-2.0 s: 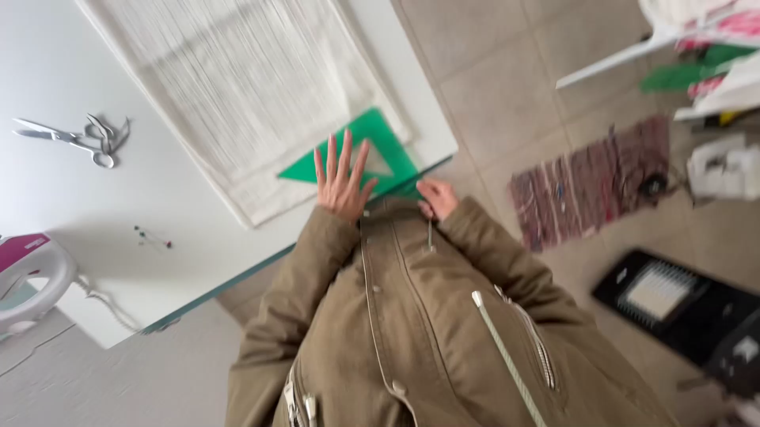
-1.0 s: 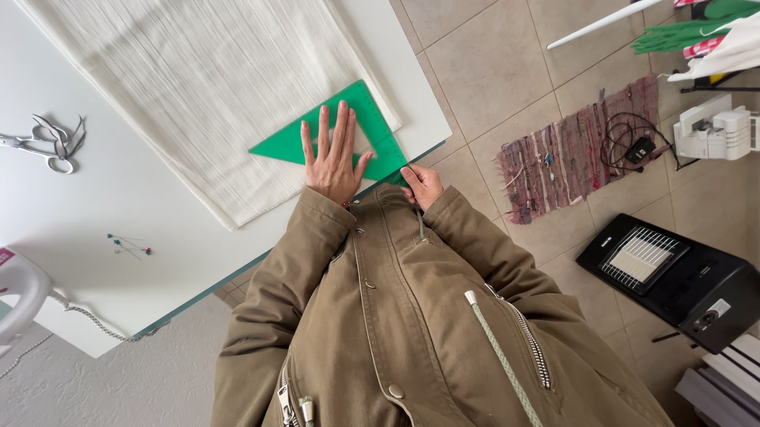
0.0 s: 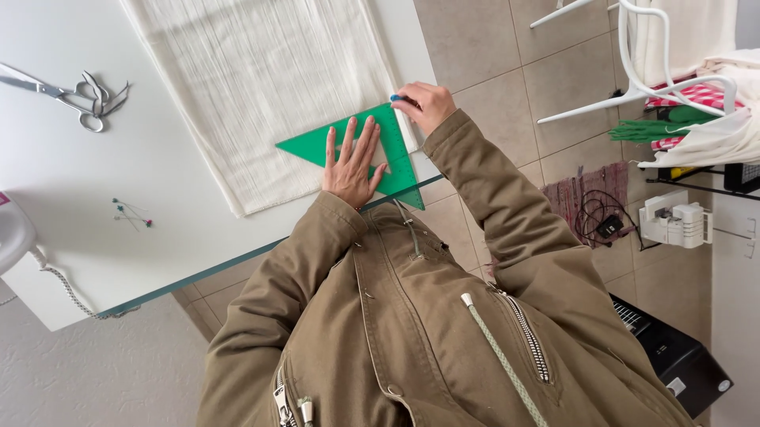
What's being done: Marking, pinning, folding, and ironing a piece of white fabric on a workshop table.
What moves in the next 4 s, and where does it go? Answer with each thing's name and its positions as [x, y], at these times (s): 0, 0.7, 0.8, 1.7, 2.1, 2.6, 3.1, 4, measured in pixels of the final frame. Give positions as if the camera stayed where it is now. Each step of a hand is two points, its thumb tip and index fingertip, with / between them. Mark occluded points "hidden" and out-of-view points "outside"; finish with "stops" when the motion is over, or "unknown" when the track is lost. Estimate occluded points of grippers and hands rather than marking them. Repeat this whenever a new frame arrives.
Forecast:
green triangular set square: [367, 147] [368, 146] [368, 147] [368, 147] [371, 149] [370, 148] [371, 150] [318, 166]
blue tailor's chalk: [395, 98] [396, 102] [396, 103] [442, 163] [400, 106] [411, 164] [419, 210] [370, 228]
left hand: [386, 164]/[376, 125] [386, 164]/[376, 125] [385, 165]/[376, 125] [385, 164]/[375, 126] [387, 167]/[378, 128] [385, 166]/[377, 127] [386, 168]/[377, 129] [337, 179]/[328, 142]
right hand: [393, 107]/[397, 100] [399, 104]/[397, 96] [400, 103]/[397, 96] [444, 161]/[446, 156] [402, 107]/[399, 101] [412, 101]/[406, 97] [420, 212]/[414, 209] [371, 230]/[368, 225]

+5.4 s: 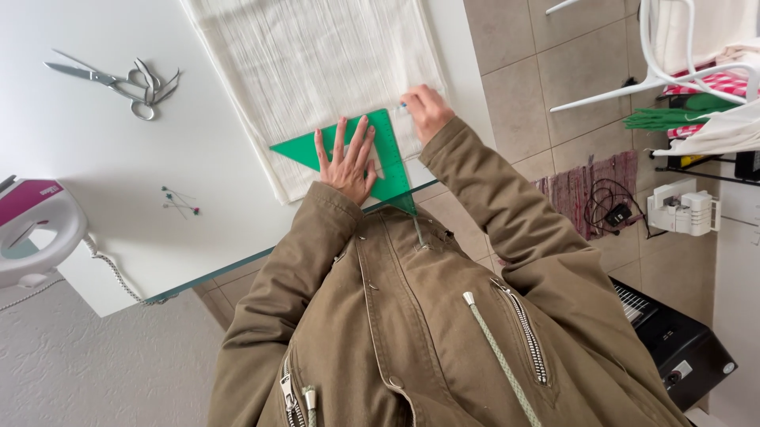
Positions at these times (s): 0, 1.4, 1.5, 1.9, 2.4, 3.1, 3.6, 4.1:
green triangular set square: [363, 153] [331, 164] [331, 164] [330, 168] [330, 166] [328, 164] [294, 178] [298, 180]
blue tailor's chalk: [404, 106] [380, 223] [381, 223] [401, 175] [354, 124] [382, 220] [351, 234] [354, 233]
left hand: [369, 162]/[371, 126] [342, 170]/[339, 141] [342, 171]/[339, 141] [342, 174]/[337, 143] [339, 172]/[336, 140] [343, 174]/[335, 141] [307, 191]/[304, 160] [307, 190]/[306, 160]
right hand: [412, 105]/[404, 99] [381, 226]/[377, 223] [382, 226]/[378, 222] [401, 178]/[399, 173] [358, 125]/[353, 120] [384, 228]/[380, 224] [352, 235]/[348, 233] [356, 237]/[352, 234]

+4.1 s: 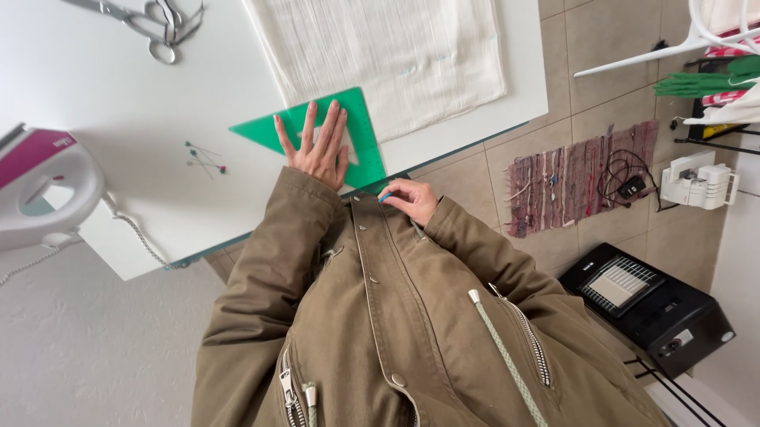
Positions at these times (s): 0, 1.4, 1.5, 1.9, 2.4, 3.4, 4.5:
green triangular set square: [332, 134] [318, 135] [319, 135] [295, 149] [282, 150] [278, 147] [250, 154]
blue tailor's chalk: [386, 196] [404, 164] [390, 201] [360, 211] [353, 206] hidden [336, 210]
left hand: [341, 146]/[342, 111] [338, 148]/[333, 110] [340, 149]/[333, 111] [319, 162]/[308, 124] [307, 158]/[299, 123] [302, 156]/[295, 121] [283, 163]/[270, 129]
right hand: [387, 200]/[384, 197] [402, 165]/[398, 160] [392, 203]/[389, 194] [361, 214]/[358, 210] [354, 210]/[350, 208] [328, 102]/[315, 96] [337, 214]/[333, 212]

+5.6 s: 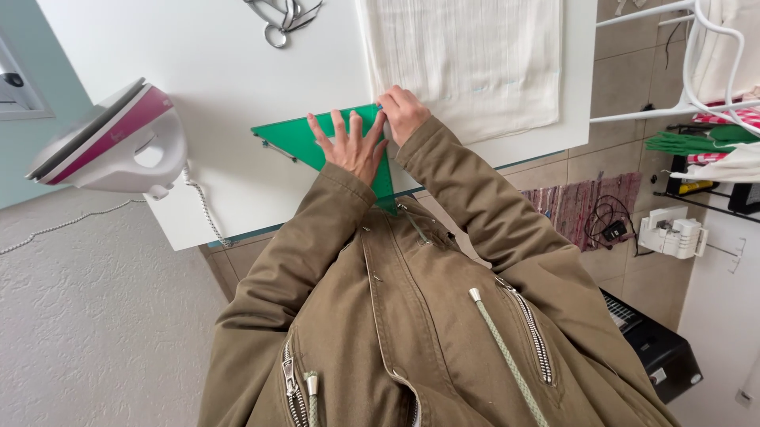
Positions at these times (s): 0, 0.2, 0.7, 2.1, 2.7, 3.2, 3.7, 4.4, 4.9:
green triangular set square: [348, 144] [347, 143] [345, 140] outside outside outside outside outside hidden
blue tailor's chalk: [380, 106] [379, 106] [408, 204] outside [229, 52] [238, 60] stops
green-headed sewing pin: [274, 129] [274, 129] [274, 129] [274, 129] hidden hidden [313, 149] [321, 151] [472, 107]
left hand: [382, 141]/[379, 110] [379, 139]/[378, 111] [379, 139]/[382, 107] [290, 179]/[261, 151] [274, 169]/[276, 138] [293, 153]/[293, 146] [304, 159]/[302, 149] [298, 158]/[298, 153] [342, 166]/[336, 143]
right hand: [385, 108]/[379, 102] [389, 112]/[381, 104] [409, 210]/[405, 204] outside [241, 77]/[227, 50] [324, 167]/[313, 149] [315, 158]/[310, 145] [334, 150]/[335, 145] [480, 119]/[479, 111]

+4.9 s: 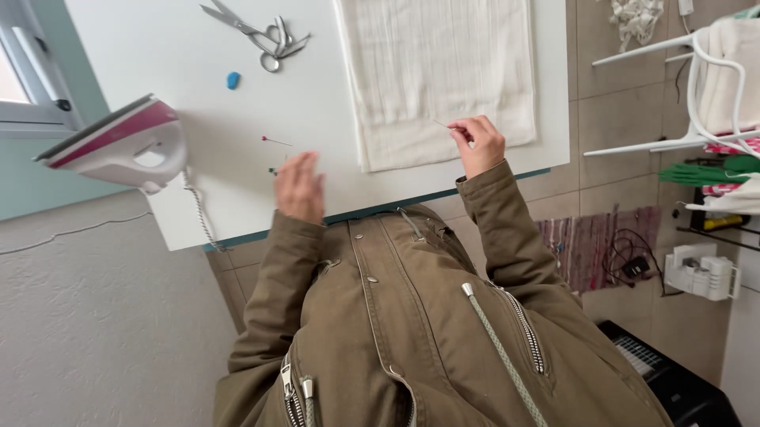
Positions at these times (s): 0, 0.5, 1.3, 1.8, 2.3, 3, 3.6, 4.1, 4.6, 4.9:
green-headed sewing pin: [444, 125] [396, 119] [397, 120] [395, 119] stops
red-headed sewing pin: [272, 140] [272, 140] [272, 140] [272, 140] [272, 140] [272, 140] [272, 140] [276, 140] [374, 163] [446, 131]
left hand: [320, 176]/[313, 153] [385, 159]/[381, 127] [381, 119]/[369, 123] [380, 123]/[375, 118] [375, 123]/[369, 118] [376, 130]/[372, 117] [276, 154]/[274, 139] [266, 147]/[260, 144] [372, 162]/[370, 154] [417, 147]/[410, 114]
right hand: [451, 135]/[448, 127] [405, 114]/[403, 111] [406, 115]/[405, 112] [406, 116]/[404, 113] [398, 118]/[398, 113] [396, 120]/[393, 116] [404, 134]/[405, 120] [351, 169]/[351, 156] [378, 164]/[382, 159] [446, 127]/[446, 127]

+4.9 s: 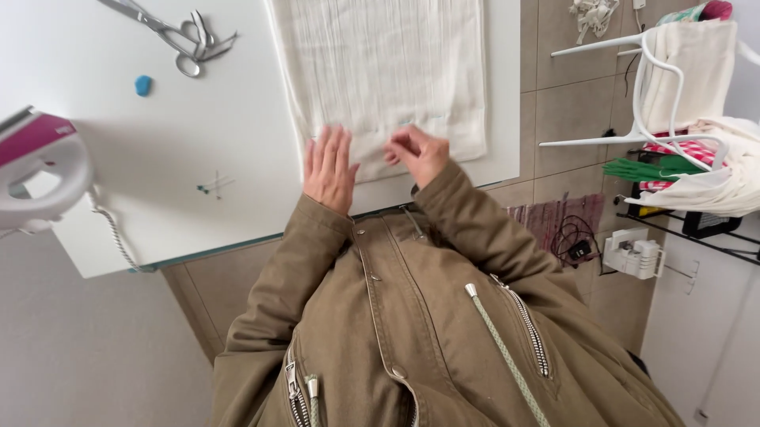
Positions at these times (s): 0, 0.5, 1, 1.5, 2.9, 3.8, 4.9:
red-headed sewing pin: [387, 147] [375, 124] [376, 123] [372, 125] [373, 131] [373, 131] hidden
teal-headed sewing pin: [213, 189] [213, 189] [213, 189] [213, 189] [210, 183] [348, 181] [419, 117]
left hand: [356, 165]/[346, 131] [369, 171]/[365, 131] [368, 168]/[359, 128] [367, 167]/[356, 128] [208, 193]/[198, 183] [347, 184]/[334, 183] [397, 161]/[401, 125]
right hand: [386, 144]/[386, 144] [390, 124]/[384, 119] [393, 119]/[385, 118] [378, 126]/[377, 121] [372, 150]/[375, 131] [358, 181]/[353, 180] [434, 117]/[425, 115]

